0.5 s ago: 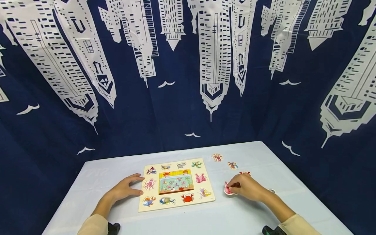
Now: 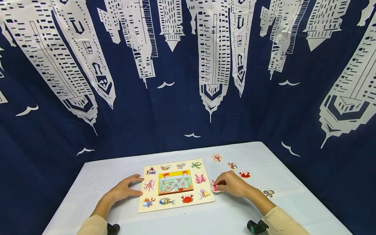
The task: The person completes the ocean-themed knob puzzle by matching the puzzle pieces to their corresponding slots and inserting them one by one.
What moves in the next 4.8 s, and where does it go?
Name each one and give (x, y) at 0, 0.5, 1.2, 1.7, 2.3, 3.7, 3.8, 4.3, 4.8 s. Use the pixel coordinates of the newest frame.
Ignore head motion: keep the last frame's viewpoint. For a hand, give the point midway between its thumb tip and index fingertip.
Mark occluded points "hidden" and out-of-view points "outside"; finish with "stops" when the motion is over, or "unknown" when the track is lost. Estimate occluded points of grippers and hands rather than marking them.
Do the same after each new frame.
pink coral puzzle piece: (217, 187) (203, 181) (200, 178) stops
right hand: (219, 187) (208, 180) (202, 177) (201, 178) (201, 178) (237, 180) (239, 181) (244, 188) (254, 194)

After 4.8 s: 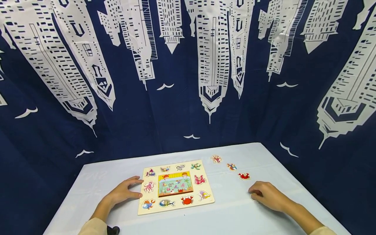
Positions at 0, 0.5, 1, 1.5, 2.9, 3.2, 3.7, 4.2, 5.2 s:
yellow and purple angelfish puzzle piece: (249, 194) (247, 193) (239, 188) (232, 184) (215, 187) (209, 190) (204, 193) stops
right hand: (253, 195) (248, 191) (240, 187) (234, 184) (215, 184) (212, 186) (206, 190) (205, 194) (216, 188)

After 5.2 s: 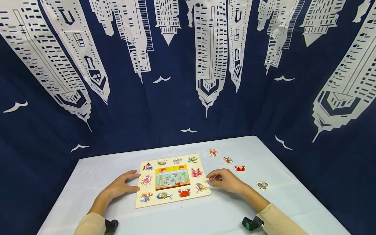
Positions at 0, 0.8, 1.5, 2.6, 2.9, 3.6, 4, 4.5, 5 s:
gray sea creature puzzle piece: (262, 185) (262, 185) (262, 185) (242, 173) (231, 171) (201, 161) (188, 160) (179, 160) (176, 161)
right hand: (213, 182) (260, 179) (266, 186) (246, 173) (235, 170) (204, 160) (191, 158) (183, 158) (180, 160)

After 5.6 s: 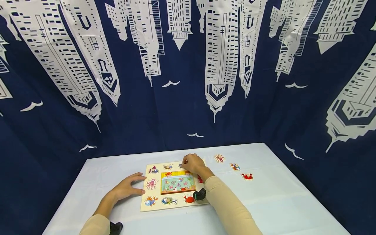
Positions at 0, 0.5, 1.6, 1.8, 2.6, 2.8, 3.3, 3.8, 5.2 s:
red crab puzzle piece: (247, 177) (247, 177) (247, 177) (247, 177) (247, 177) (247, 177) (247, 175) (243, 173) (204, 180)
right hand: (186, 165) (188, 164) (211, 164) (217, 164) (239, 169) (244, 170) (249, 175) (245, 172) (206, 181)

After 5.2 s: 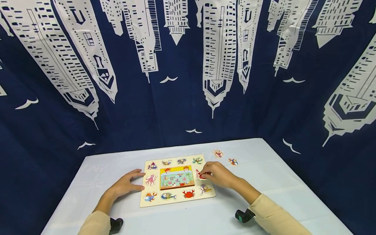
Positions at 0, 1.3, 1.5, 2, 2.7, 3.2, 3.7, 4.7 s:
red crab puzzle piece: (203, 176) (188, 191) stops
right hand: (205, 177) (190, 190) (190, 191) (188, 193) (190, 192) (210, 166) (232, 156) (236, 160)

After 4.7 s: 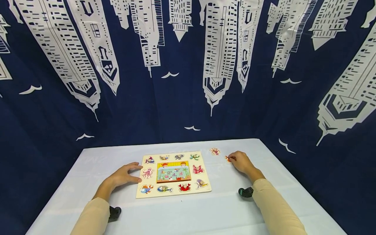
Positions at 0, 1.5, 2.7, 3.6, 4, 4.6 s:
orange and blue fish puzzle piece: (229, 159) (201, 160) (160, 181) (147, 190) stops
right hand: (234, 158) (204, 160) (163, 177) (149, 188) stops

